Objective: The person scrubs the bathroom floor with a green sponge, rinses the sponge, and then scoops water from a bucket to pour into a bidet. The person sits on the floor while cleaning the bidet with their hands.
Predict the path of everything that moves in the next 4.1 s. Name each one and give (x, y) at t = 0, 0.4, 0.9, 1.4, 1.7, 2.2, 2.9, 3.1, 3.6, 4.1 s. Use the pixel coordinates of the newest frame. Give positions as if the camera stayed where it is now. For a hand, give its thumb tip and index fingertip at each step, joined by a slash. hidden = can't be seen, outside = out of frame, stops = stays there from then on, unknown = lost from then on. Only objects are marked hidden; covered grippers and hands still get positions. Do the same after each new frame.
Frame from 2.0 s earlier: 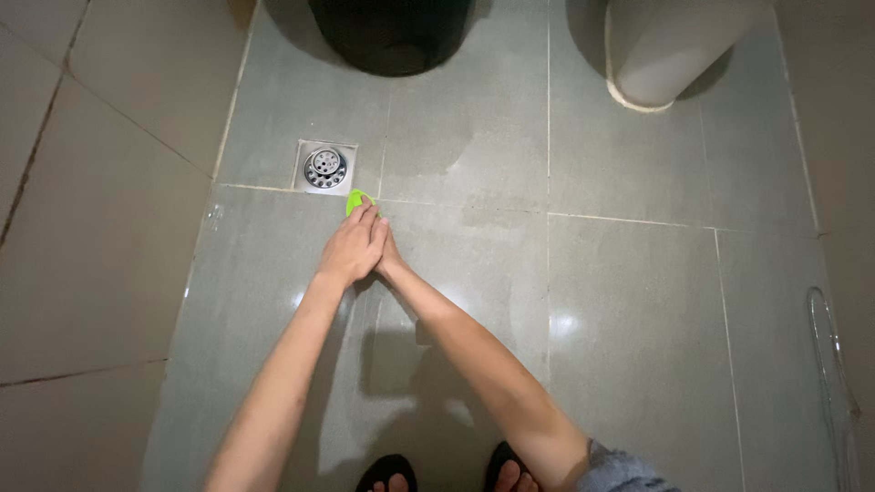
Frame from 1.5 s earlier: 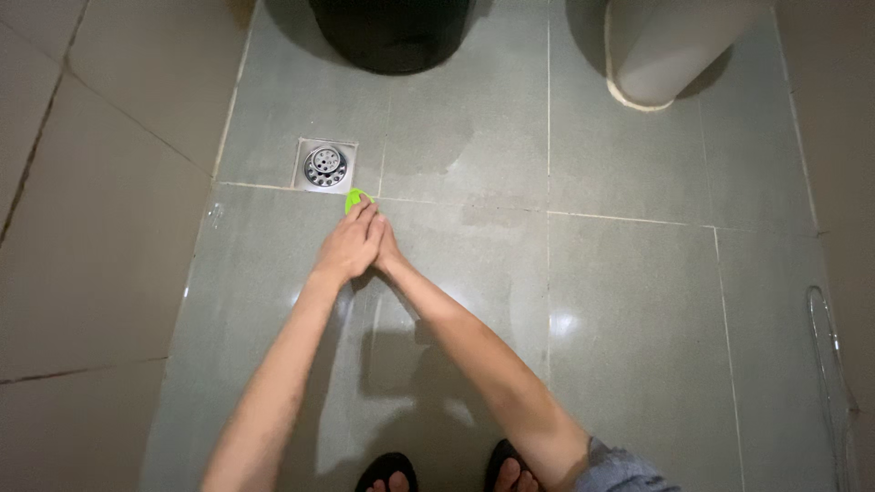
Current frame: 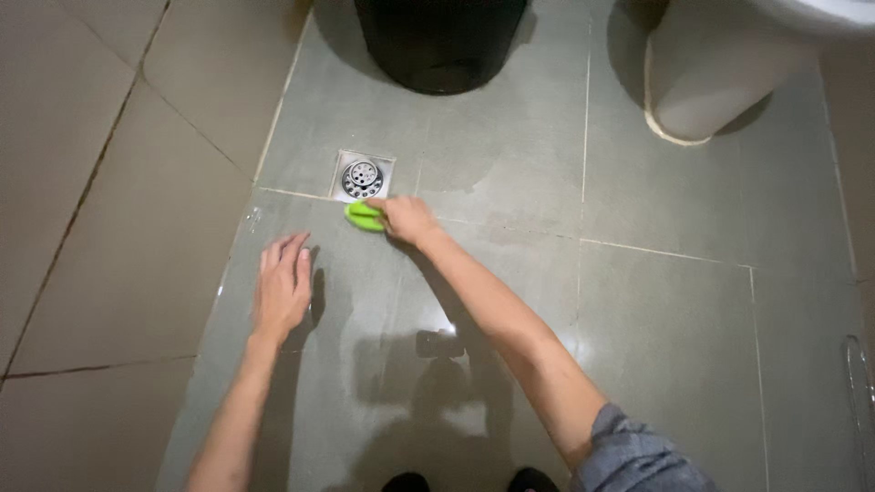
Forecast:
green scrub brush: (368, 216) (335, 289) (310, 491) (327, 194) (325, 219) (306, 265) (461, 195) (443, 187) (529, 188) (677, 260)
left hand: (304, 254)/(304, 234) (294, 252)/(296, 234) (266, 260)/(267, 242) (206, 299)/(205, 274) (210, 294)/(208, 269) (228, 293)/(226, 268) (294, 284)/(291, 259) (298, 285)/(295, 259) (331, 279)/(324, 253) (382, 270)/(381, 245)
right hand: (382, 219)/(364, 202) (325, 317)/(321, 315) outside (341, 216)/(337, 186) (336, 246)/(343, 235) (323, 290)/(318, 261) (448, 213)/(468, 183) (430, 201)/(455, 176) (519, 200)/(523, 195) (675, 261)/(670, 270)

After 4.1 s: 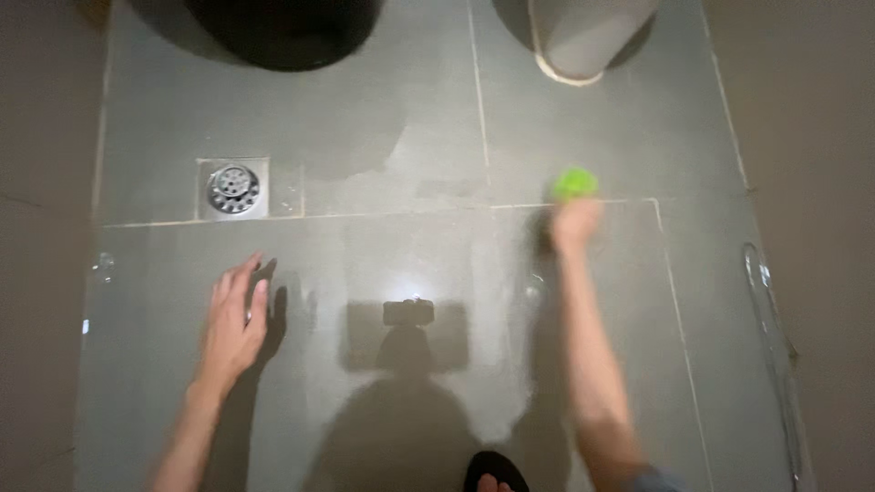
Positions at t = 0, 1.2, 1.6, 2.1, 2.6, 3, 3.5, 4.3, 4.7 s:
green scrub brush: (574, 189) (639, 259) (436, 179) (255, 167) (384, 170) (699, 341) (656, 300) (643, 300) (643, 300)
long bent metal wire: (774, 362) (774, 362) (774, 362) (774, 362) (774, 362) (774, 362) (774, 362) (844, 407) (838, 415)
left hand: (261, 285)/(256, 256) (445, 237)/(442, 201) (331, 282)/(315, 245) (279, 312)/(255, 282) (336, 255)/(313, 216) (428, 245)/(421, 205) (634, 327)/(638, 297) (794, 387)/(815, 365) (755, 378)/(779, 355)
right hand: (572, 190)/(571, 199) (608, 267)/(609, 270) (405, 196)/(432, 168) (252, 195)/(268, 159) (374, 189)/(381, 161) (670, 331)/(674, 326) (593, 282)/(581, 276) (762, 371)/(760, 366) (765, 367)/(768, 367)

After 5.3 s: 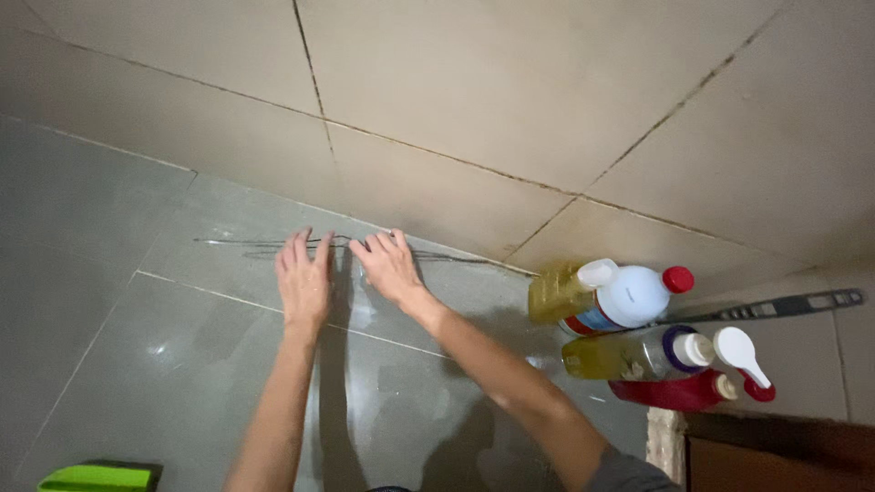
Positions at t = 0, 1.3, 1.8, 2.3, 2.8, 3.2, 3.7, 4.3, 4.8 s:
long bent metal wire: (349, 246) (591, 262) outside outside outside outside outside outside hidden
left hand: (324, 263)/(327, 233) (370, 292)/(357, 260) (729, 313)/(751, 259) (831, 291)/outside (802, 295)/(851, 251) (780, 274)/(830, 229) (759, 264)/(795, 212) (456, 245)/(480, 207) (69, 381)/(56, 369)
right hand: (367, 273)/(353, 244) (594, 196)/(598, 191) outside outside outside outside (863, 248)/outside (532, 203)/(557, 167) (147, 314)/(126, 296)

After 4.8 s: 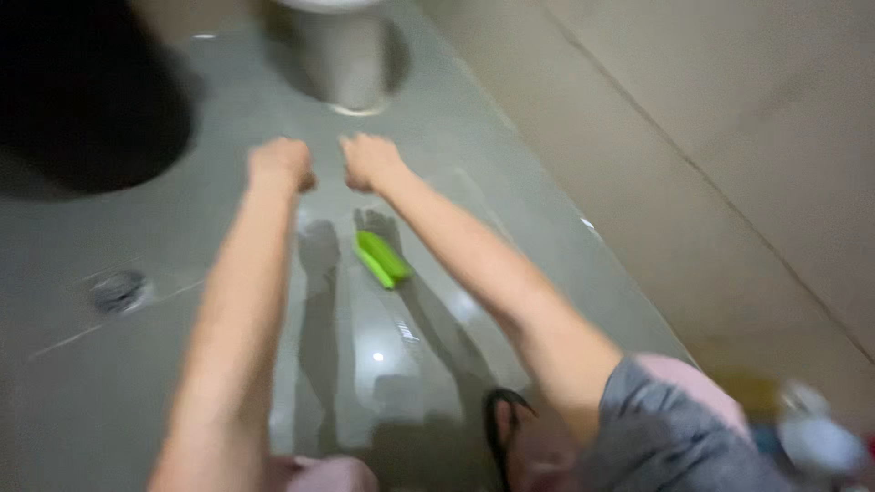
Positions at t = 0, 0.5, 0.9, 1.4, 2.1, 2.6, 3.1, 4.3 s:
green scrub brush: (381, 260) (364, 248) (332, 251) (233, 269) stops
left hand: (302, 179)/(298, 170) (188, 234)/(190, 229) (197, 233)/(199, 233) (181, 219)/(164, 206) (110, 273)/(101, 261) outside outside (31, 51)/outside
right hand: (359, 171)/(355, 154) (358, 243)/(361, 220) (329, 247)/(332, 231) (163, 97)/(185, 69) (130, 79)/(157, 42) outside outside outside

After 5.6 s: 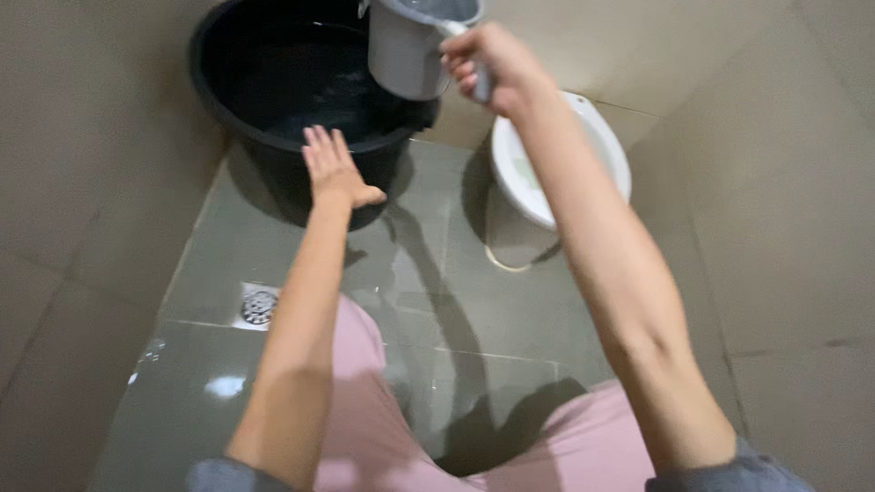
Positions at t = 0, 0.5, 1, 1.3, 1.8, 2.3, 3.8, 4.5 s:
gray plastic water dipper: (417, 44) (587, 194) (653, 195) (664, 172) (658, 89) (413, 42) (379, 66) (596, 110)
left hand: (381, 197)/(329, 128) (520, 218)/(505, 173) (527, 231)/(522, 208) (565, 207)/(566, 195) (566, 168)/(572, 150) (380, 135)/(351, 111) (386, 180)/(366, 142) (400, 183)/(357, 114)
right hand: (449, 49)/(455, 54) (636, 166)/(628, 171) (619, 179)/(619, 190) (599, 194)/(622, 195) (624, 188)/(648, 160) (425, 120)/(438, 98) (393, 71)/(390, 82) (616, 100)/(611, 110)

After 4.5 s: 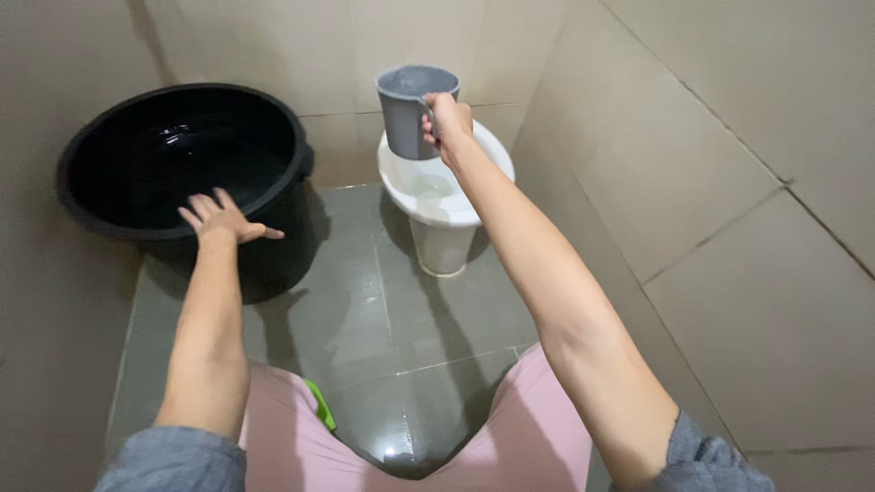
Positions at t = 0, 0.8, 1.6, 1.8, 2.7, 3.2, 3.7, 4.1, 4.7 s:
gray plastic water dipper: (416, 111) (486, 160) (492, 73) (451, 69) (219, 172) (222, 167) (216, 165) (207, 170) (186, 183)
left hand: (281, 233)/(214, 184) (457, 229)/(436, 195) (451, 224)/(433, 182) (415, 205)/(397, 176) (262, 249)/(226, 210) (260, 253)/(223, 207) (259, 257)/(219, 208) stops
right hand: (428, 98)/(427, 107) (463, 169)/(468, 157) (472, 156)/(466, 135) (441, 147)/(435, 118) (221, 217)/(232, 199) (231, 220)/(239, 200) (234, 232)/(235, 195) (226, 218)/(233, 200) (227, 218)/(219, 195)

